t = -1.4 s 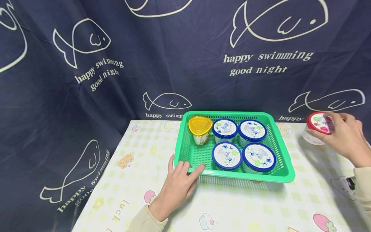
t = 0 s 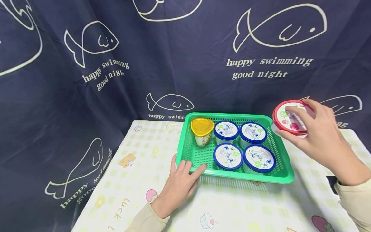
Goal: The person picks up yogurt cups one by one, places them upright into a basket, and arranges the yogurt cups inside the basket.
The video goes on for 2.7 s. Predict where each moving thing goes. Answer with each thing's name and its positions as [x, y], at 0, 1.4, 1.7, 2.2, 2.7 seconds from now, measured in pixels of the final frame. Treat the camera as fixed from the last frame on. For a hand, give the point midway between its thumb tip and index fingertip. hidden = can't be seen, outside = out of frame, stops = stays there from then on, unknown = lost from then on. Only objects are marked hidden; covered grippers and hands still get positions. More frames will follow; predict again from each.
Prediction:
yogurt cup with red-rimmed lid: [292, 120] [216, 133] [204, 139] [199, 146] hidden
right hand: [287, 123] [212, 137] [201, 142] [197, 147] unknown

